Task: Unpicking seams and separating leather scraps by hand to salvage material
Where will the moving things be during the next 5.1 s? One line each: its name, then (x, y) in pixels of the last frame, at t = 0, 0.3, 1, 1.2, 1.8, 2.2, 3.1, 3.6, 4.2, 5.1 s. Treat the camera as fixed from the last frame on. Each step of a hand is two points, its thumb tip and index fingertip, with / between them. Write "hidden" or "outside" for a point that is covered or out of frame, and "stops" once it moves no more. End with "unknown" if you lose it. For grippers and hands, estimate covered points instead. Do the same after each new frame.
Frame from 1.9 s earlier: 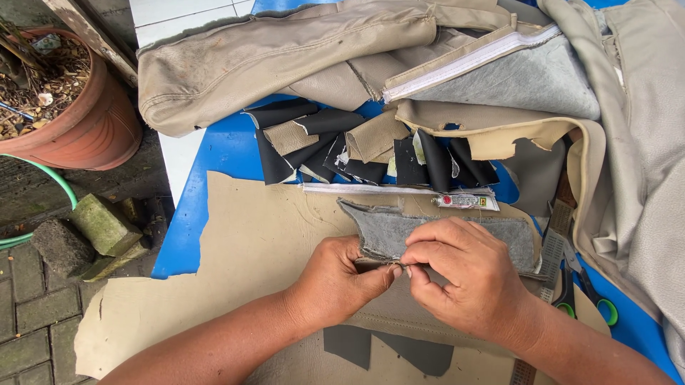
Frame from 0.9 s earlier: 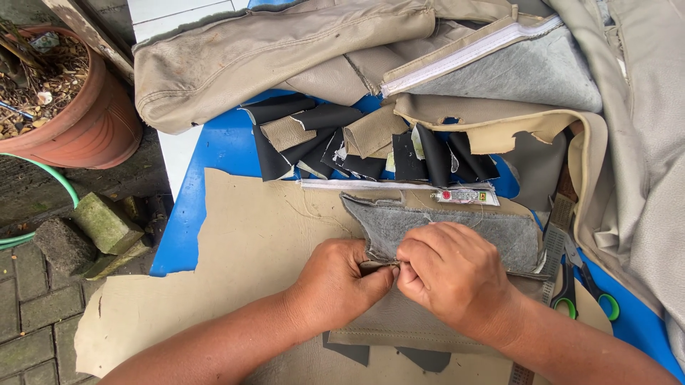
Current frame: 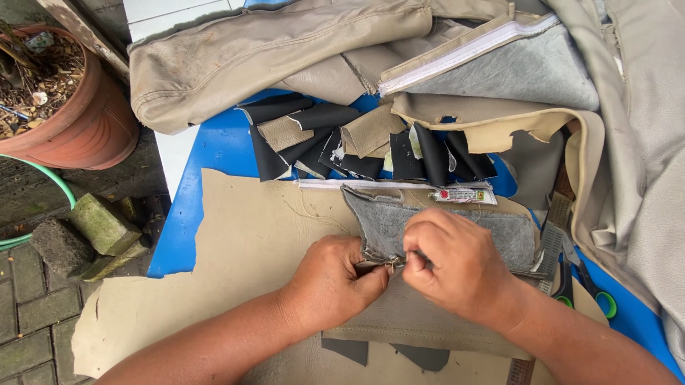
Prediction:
beige leather piece with grey fabric lining: (412, 262) (412, 259) (423, 263) (427, 275) (428, 273) (424, 259) (406, 248) (410, 251) (407, 249) (400, 243)
left hand: (381, 270)/(355, 278) (382, 267)/(360, 277) (386, 271)/(364, 282) (391, 277)/(367, 291) (393, 267)/(389, 263) (371, 263)/(355, 277) (378, 280)/(343, 300) (401, 295)/(393, 271) (375, 295)/(370, 293) (373, 279)/(363, 285)
right hand: (421, 253)/(415, 252) (408, 253)/(402, 250) (416, 249)/(409, 239) (393, 273)/(379, 231) (407, 245)/(414, 242) (397, 261)/(399, 247) (414, 288)/(414, 295) (411, 294)/(411, 301) (411, 290)/(403, 294) (401, 266)/(393, 268)

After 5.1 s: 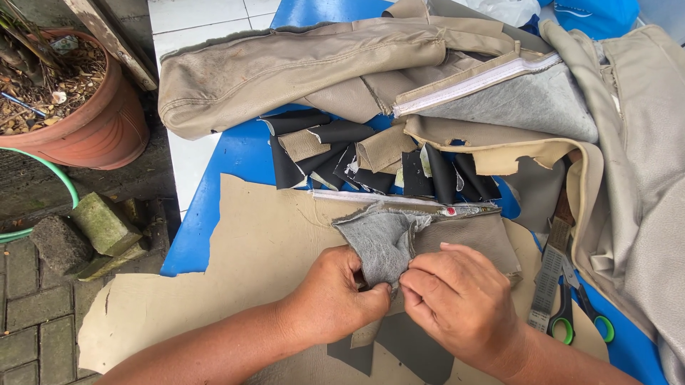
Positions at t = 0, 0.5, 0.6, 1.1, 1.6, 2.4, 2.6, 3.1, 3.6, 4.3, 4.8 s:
beige leather piece with grey fabric lining: (412, 255) (404, 260) (404, 259) (405, 258) (413, 249) (422, 266) (422, 266) (420, 276) (409, 280) stops
left hand: (384, 288)/(374, 293) (386, 290)/(379, 291) (383, 288)/(376, 289) (378, 283)/(395, 282) (359, 260)/(361, 231) (384, 268)/(384, 272) (385, 264)/(383, 274) (380, 269)/(396, 263) (383, 273)/(400, 269) (390, 279)/(398, 281) (391, 274)/(398, 280)
right hand: (413, 276)/(406, 277) (417, 283)/(420, 286) (422, 283)/(427, 283) (427, 274)/(425, 262) (420, 267)/(419, 267) (415, 288)/(404, 291) (415, 289)/(405, 291) (428, 260)/(424, 255) (417, 268)/(410, 270) (414, 278)/(415, 272) (431, 270)/(430, 268)

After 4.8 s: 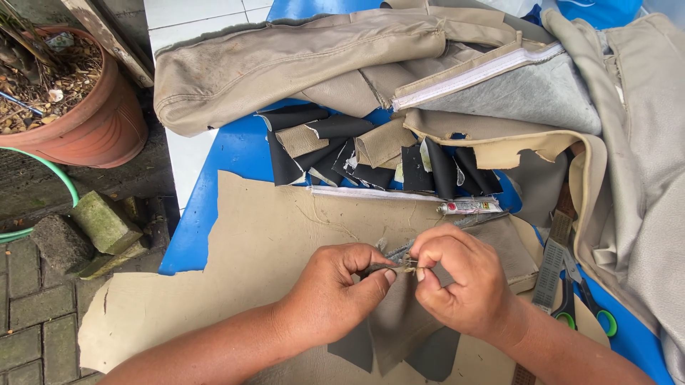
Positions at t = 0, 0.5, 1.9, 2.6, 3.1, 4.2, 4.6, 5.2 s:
left hand: (389, 273)/(397, 279) (388, 269)/(391, 274) (356, 273)/(362, 268) (361, 245)/(371, 248) (384, 254)/(381, 255) (365, 258)/(366, 254) (369, 254)/(374, 234) (349, 210)/(364, 224)
right hand: (430, 268)/(428, 266) (417, 265)/(414, 262) (400, 274)/(404, 273) (407, 265)/(409, 266) (399, 259)/(405, 260) (401, 266)/(400, 271) (405, 252)/(408, 260) (399, 252)/(406, 250)

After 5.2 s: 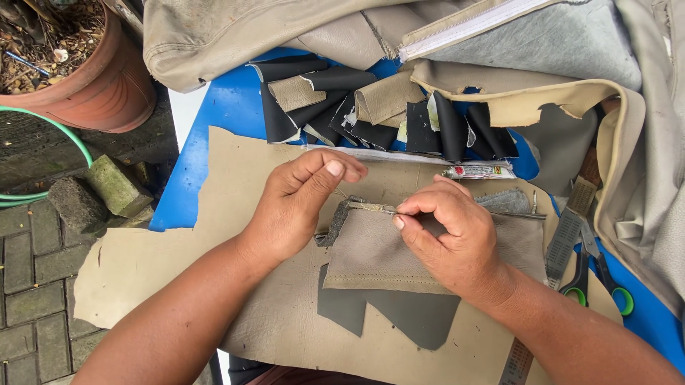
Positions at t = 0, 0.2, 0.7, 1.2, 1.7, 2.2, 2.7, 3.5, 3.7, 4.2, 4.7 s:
beige leather piece with grey fabric lining: (412, 246) (415, 245) (411, 233) (423, 237) (422, 236) (417, 240) (414, 246) (406, 248) (404, 249) (405, 256) (413, 255)
left hand: (341, 164)/(358, 181) (367, 199)/(357, 182) (383, 216)/(388, 202) (385, 218)/(384, 222) (382, 216)/(388, 212) (364, 224)/(371, 192) (385, 237)/(384, 231) (376, 238)/(381, 193) (376, 227)/(379, 225) (384, 236)/(386, 235) (381, 234)/(383, 235)
right hand: (397, 214)/(404, 212) (406, 209)/(411, 207) (411, 214)/(419, 212) (441, 193)/(440, 204) (441, 206)/(436, 203) (420, 216)/(418, 219) (410, 238)/(410, 239) (412, 234)/(410, 236) (413, 222)/(411, 218) (406, 222)/(400, 226) (441, 214)/(431, 212)

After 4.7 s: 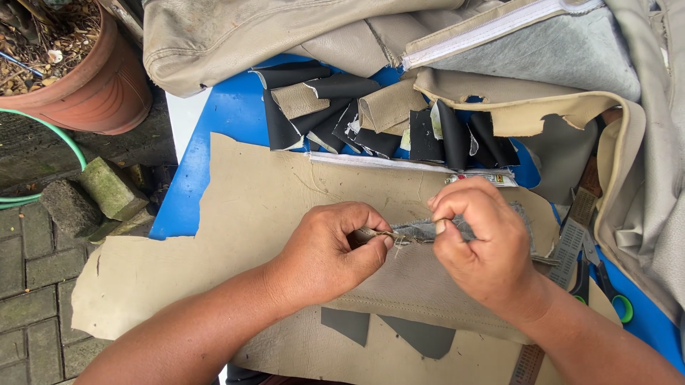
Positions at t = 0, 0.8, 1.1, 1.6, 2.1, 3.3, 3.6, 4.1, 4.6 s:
left hand: (385, 243)/(387, 245) (372, 242)/(392, 237) (369, 242)/(393, 231) (362, 239)/(395, 216) (398, 253)/(394, 236) (390, 257)/(393, 257) (389, 254)/(388, 256) (388, 253)/(388, 253) (387, 257)/(393, 248)
right hand: (446, 224)/(436, 222) (422, 226)/(418, 228) (429, 218)/(421, 213) (415, 244)/(408, 207) (415, 240)/(417, 230) (437, 240)/(427, 240) (418, 236)/(408, 241) (416, 246)/(405, 238) (410, 248)/(405, 224)

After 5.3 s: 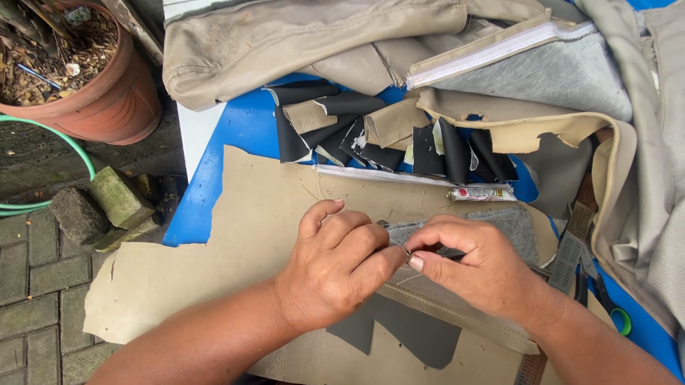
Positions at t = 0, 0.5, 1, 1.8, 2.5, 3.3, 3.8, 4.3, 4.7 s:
left hand: (385, 242)/(397, 254) (392, 252)/(398, 256) (397, 263)/(396, 272) (396, 255)/(407, 257) (390, 251)/(394, 257) (394, 255)/(385, 263) (397, 252)/(387, 267) (397, 258)/(397, 250) (388, 247)/(397, 245)
right hand: (412, 256)/(405, 254) (424, 246)/(423, 253) (416, 241)/(425, 248) (427, 261)/(427, 249) (429, 247)/(426, 241) (420, 247)/(421, 239) (415, 238)/(413, 249) (425, 240)/(414, 241) (412, 249)/(414, 243)

